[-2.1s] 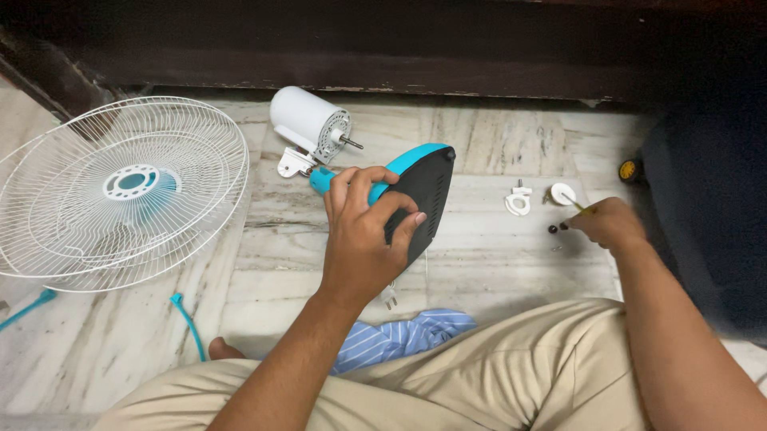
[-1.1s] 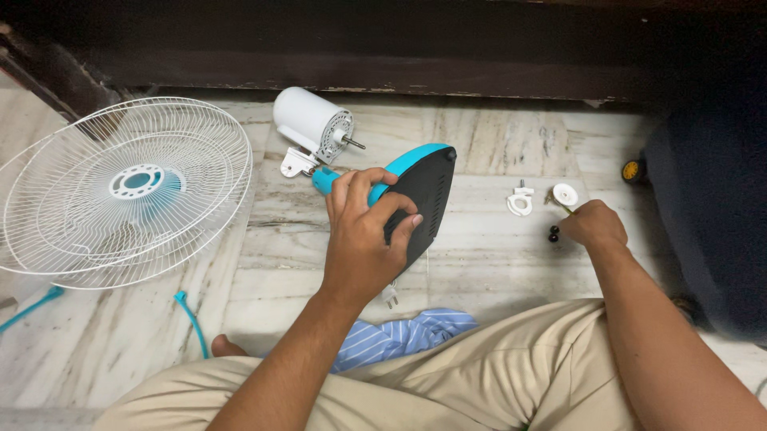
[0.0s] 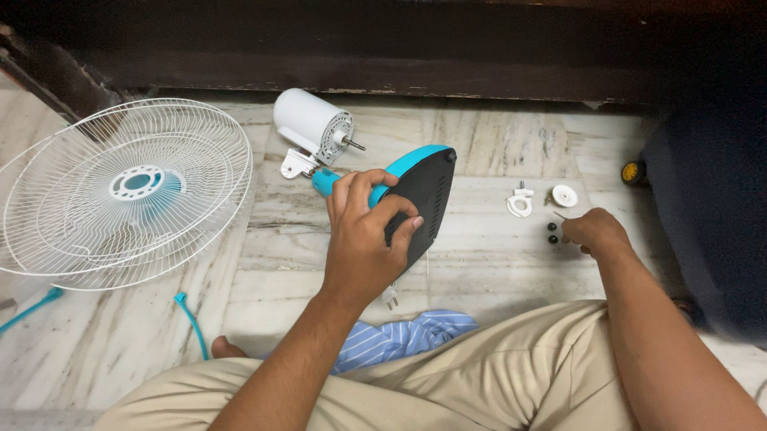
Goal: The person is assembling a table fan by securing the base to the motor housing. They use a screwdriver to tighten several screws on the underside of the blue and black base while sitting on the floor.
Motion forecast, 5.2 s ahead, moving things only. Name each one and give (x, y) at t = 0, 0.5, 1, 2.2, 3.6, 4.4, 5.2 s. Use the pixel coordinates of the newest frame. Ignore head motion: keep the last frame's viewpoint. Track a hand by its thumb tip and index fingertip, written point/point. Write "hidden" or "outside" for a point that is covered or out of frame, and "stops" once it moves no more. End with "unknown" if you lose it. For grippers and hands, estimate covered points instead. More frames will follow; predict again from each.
blue and black fan base: (411, 199) (411, 199) (409, 200) (382, 216) (399, 208) (416, 235) (417, 235)
yellow-handled screwdriver: (566, 218) (558, 219) (554, 195) (438, 238) (469, 199) (455, 208) (483, 195)
white power cord with plug: (389, 296) (389, 296) (389, 296) (389, 296) (389, 296) (389, 296) (364, 288)
left hand: (418, 225)/(410, 220) (417, 224)/(411, 220) (408, 228)/(388, 171) (345, 221)/(333, 167) (396, 235)/(371, 191) (363, 217)/(350, 181) (367, 279)/(374, 257)
right hand: (569, 236)/(573, 242) (563, 237)/(568, 243) (539, 203)/(547, 211) (435, 257)/(427, 237) (429, 225)/(461, 150) (435, 252)/(428, 205) (449, 214)/(447, 192)

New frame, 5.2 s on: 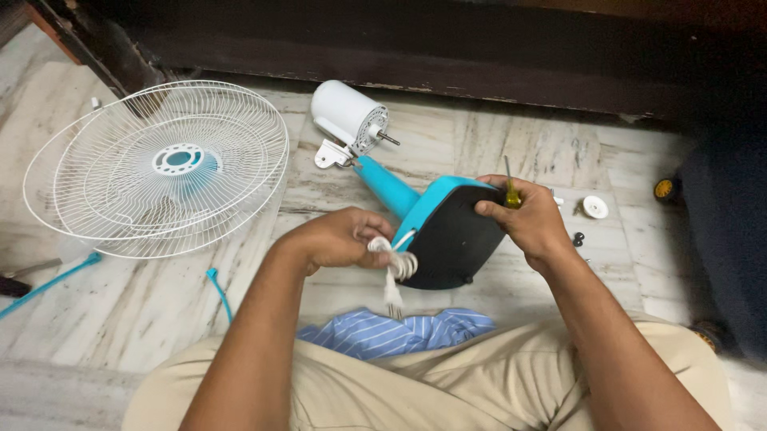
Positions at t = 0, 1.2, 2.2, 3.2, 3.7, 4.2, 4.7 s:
blue and black fan base: (441, 227) (417, 230) (370, 236) stops
yellow-handled screwdriver: (511, 192) (462, 269) (450, 224) (468, 209) (470, 209) (474, 190) (497, 231)
white power cord with plug: (394, 267) hidden (449, 237) stops
left hand: (391, 264)/(398, 245) (426, 253)/(423, 172) (362, 238)/(376, 197) (397, 213)/(395, 184) (404, 212)/(411, 192) (405, 220)/(417, 190) (401, 218)/(414, 188)
right hand: (475, 208)/(474, 187) (454, 232)/(443, 256) (444, 230)/(446, 215) (471, 213)/(457, 207) (483, 208)/(466, 218) (489, 202)/(480, 198) (507, 236)/(492, 225)

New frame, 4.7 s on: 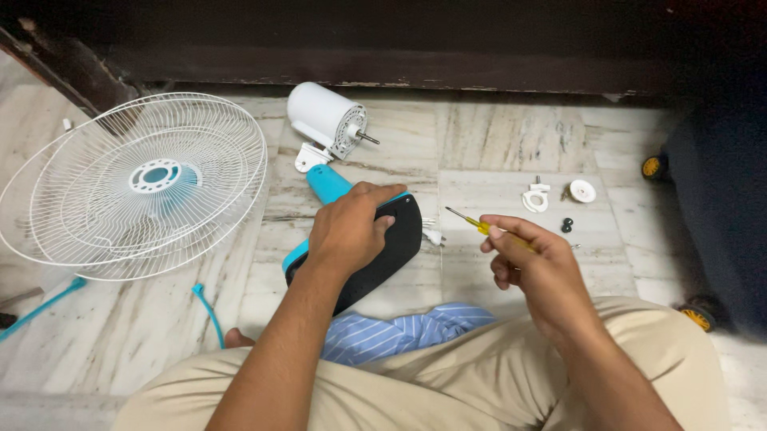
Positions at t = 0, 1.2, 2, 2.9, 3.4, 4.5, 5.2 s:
yellow-handled screwdriver: (484, 227) (442, 220) (442, 227) (441, 223) (439, 223) (437, 220) (435, 217)
right hand: (495, 233)/(480, 222) (450, 215)/(438, 218) (436, 227)/(435, 226) (440, 220)/(432, 218) (435, 221)/(435, 220) (429, 222)/(434, 209) (430, 222)/(433, 209)

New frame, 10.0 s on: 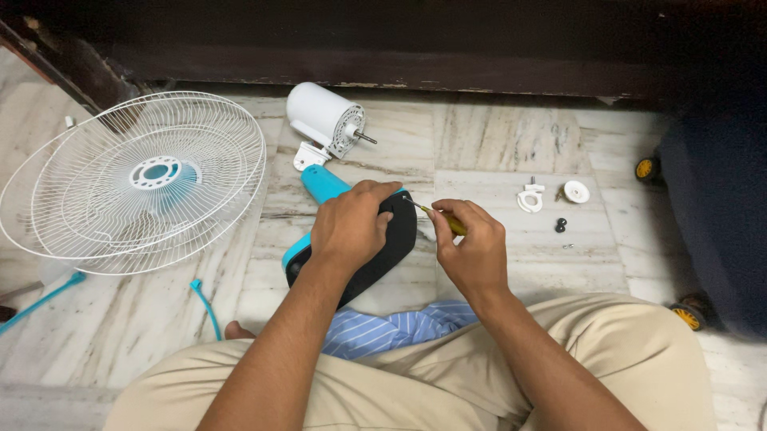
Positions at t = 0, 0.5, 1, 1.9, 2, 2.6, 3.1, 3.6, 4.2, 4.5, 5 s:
yellow-handled screwdriver: (436, 214) (436, 217) (431, 222) (430, 221) (429, 221) (427, 222) stops
left hand: (387, 217)/(396, 186) (387, 217)/(391, 188) (390, 209)/(396, 188) (390, 209)/(397, 202) stops
right hand: (433, 211)/(437, 206) (429, 220)/(431, 207) (421, 225)/(426, 210) (419, 221)/(425, 208) (420, 222)/(424, 206) (418, 225)/(418, 211) (419, 226)/(419, 208) (421, 219)/(422, 213) (418, 228)/(414, 215) (419, 225)/(424, 209) (414, 228)/(421, 212)

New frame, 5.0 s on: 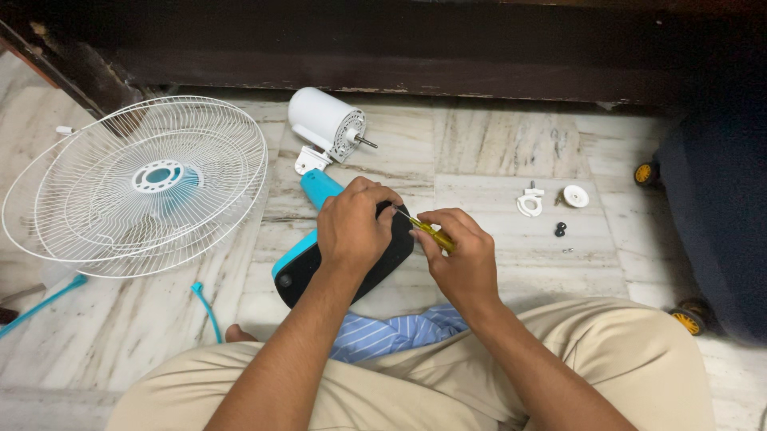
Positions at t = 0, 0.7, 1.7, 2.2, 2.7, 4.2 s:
right hand: (415, 231)/(422, 216) (426, 223)/(435, 210) (428, 222)/(436, 211) (429, 218)/(435, 211) (434, 210)/(434, 210) (438, 211)/(427, 247)

